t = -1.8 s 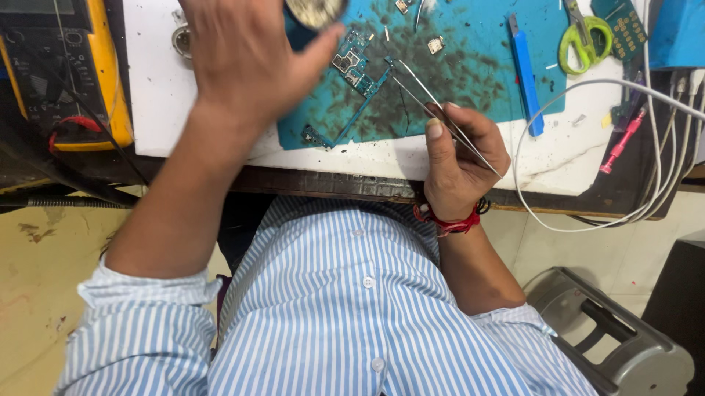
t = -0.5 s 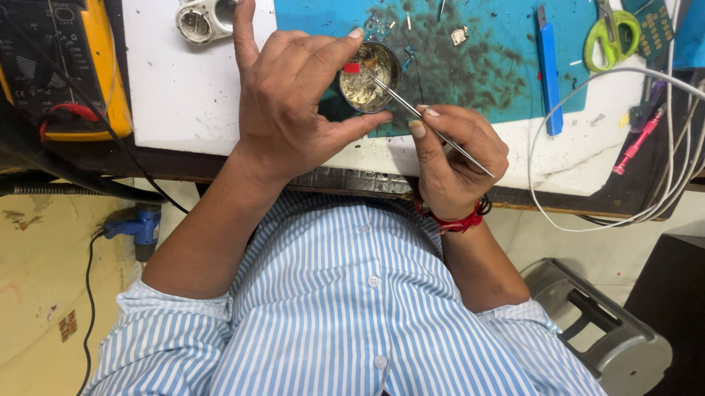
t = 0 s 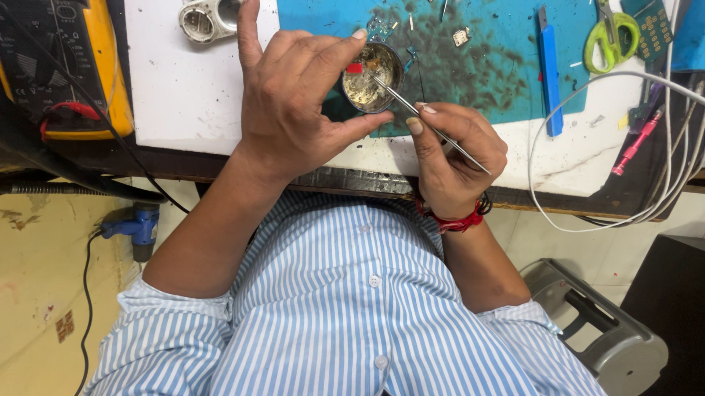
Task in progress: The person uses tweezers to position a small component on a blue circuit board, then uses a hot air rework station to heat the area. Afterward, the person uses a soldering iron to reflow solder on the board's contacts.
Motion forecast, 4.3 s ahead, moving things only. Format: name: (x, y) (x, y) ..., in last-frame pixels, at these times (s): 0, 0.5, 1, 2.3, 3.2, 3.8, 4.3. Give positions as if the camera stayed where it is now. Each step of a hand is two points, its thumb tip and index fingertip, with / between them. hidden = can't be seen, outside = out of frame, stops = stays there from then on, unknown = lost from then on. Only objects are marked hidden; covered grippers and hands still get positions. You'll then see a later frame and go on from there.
round metal flux tin: (370, 78) (370, 73) (371, 75) (335, 12) hidden hidden hidden
long steel tweezers: (433, 125) (438, 122) (432, 119) (450, 111) stops
left hand: (384, 122)/(357, 46) (382, 114)/(355, 38) (384, 117)/(356, 41) (339, 82)/(352, 65) (342, 92)/(359, 79) stops
right hand: (414, 121)/(424, 112) (420, 120)/(434, 109) (414, 117)/(426, 106) (431, 105)/(440, 95) (433, 112)/(443, 99) stops

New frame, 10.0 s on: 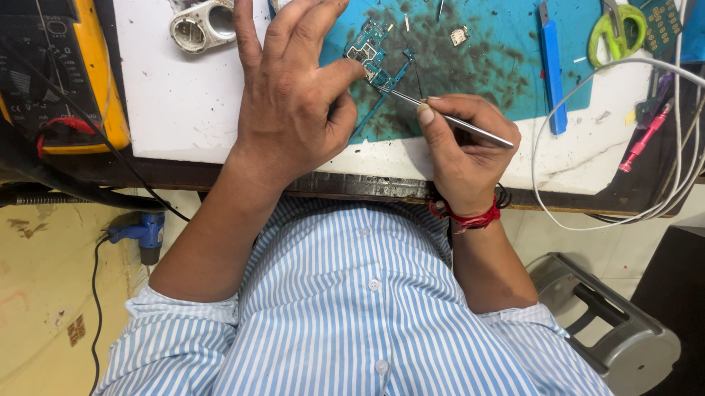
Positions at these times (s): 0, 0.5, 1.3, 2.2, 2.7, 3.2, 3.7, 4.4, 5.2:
long steel tweezers: (447, 118) (450, 117) (456, 123) (484, 94) (486, 18) stops
black and grey soldering iron: hidden hidden hidden hidden hidden hidden (450, 97) (470, 158) (458, 155)
left hand: (335, 93)/(351, 84) (335, 93)/(351, 84) (334, 92)/(351, 84) (336, 95)/(349, 76) (342, 100)/(343, 76) outside (423, 257)/(424, 196) (359, 111)/(348, 81) (364, 124)/(359, 85)
right hand: (424, 111)/(433, 100) (427, 112)/(434, 102) (434, 111)/(441, 109) (460, 95)/(488, 62) (441, 113)/(458, 90) (439, 125)/(451, 108) (400, 117)/(432, 95) (452, 143)/(459, 127) (427, 138)/(439, 126)

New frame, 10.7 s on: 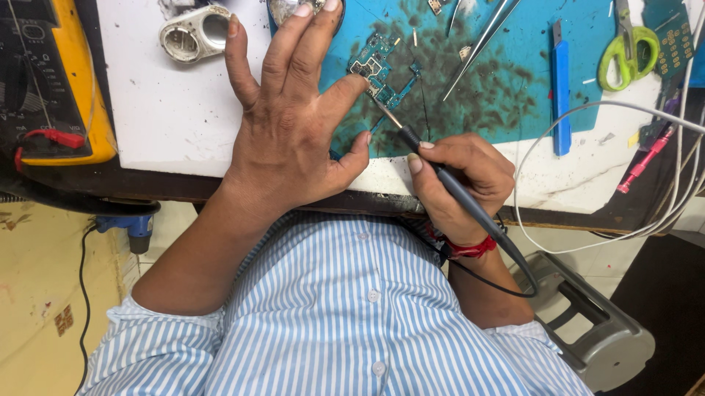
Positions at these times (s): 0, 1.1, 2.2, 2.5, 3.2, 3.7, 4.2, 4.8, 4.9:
round metal flux tin: (294, 6) (294, 6) (294, 6) (294, 6) (294, 6) (252, 27) (258, 18) stops
blue L-shaped circuit board: (378, 75) (378, 75) (378, 75) (378, 75) (378, 75) (349, 95) (354, 107) (379, 110) (381, 111)
black and grey soldering iron: (444, 176) (444, 175) (446, 168) (447, 169) (485, 173) (493, 175) (490, 171) (445, 166) (443, 168)
left hand: (361, 137)/(352, 97) (363, 135)/(352, 97) (363, 135)/(352, 97) (363, 134)/(353, 98) (344, 108)/(375, 52) (347, 119)/(330, 73) (357, 141)/(350, 63) (379, 146)/(348, 73) (382, 151)/(348, 76)
right hand: (419, 157)/(427, 144) (417, 157)/(426, 144) (419, 151)/(429, 139) (419, 150)/(429, 139) (469, 151)/(479, 139) (477, 152)/(486, 140) (475, 150)/(486, 136) (419, 143)/(434, 129) (417, 143)/(432, 129)

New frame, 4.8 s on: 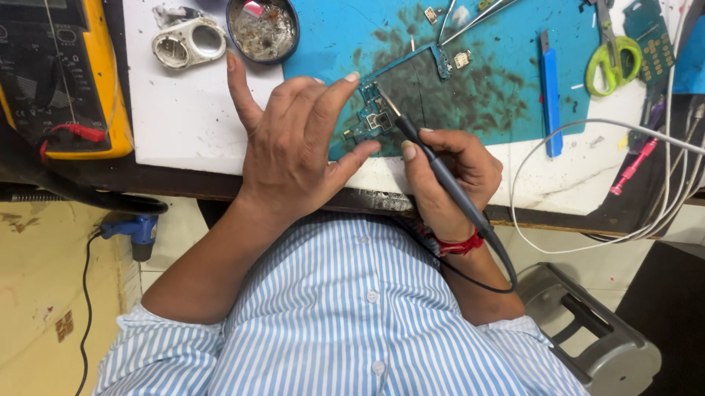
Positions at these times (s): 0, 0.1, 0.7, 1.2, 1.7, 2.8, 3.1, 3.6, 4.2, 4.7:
right hand: (414, 146)/(428, 133) (412, 146)/(426, 133) (411, 146)/(424, 136) (408, 147)/(422, 137) (405, 149)/(418, 138) stops

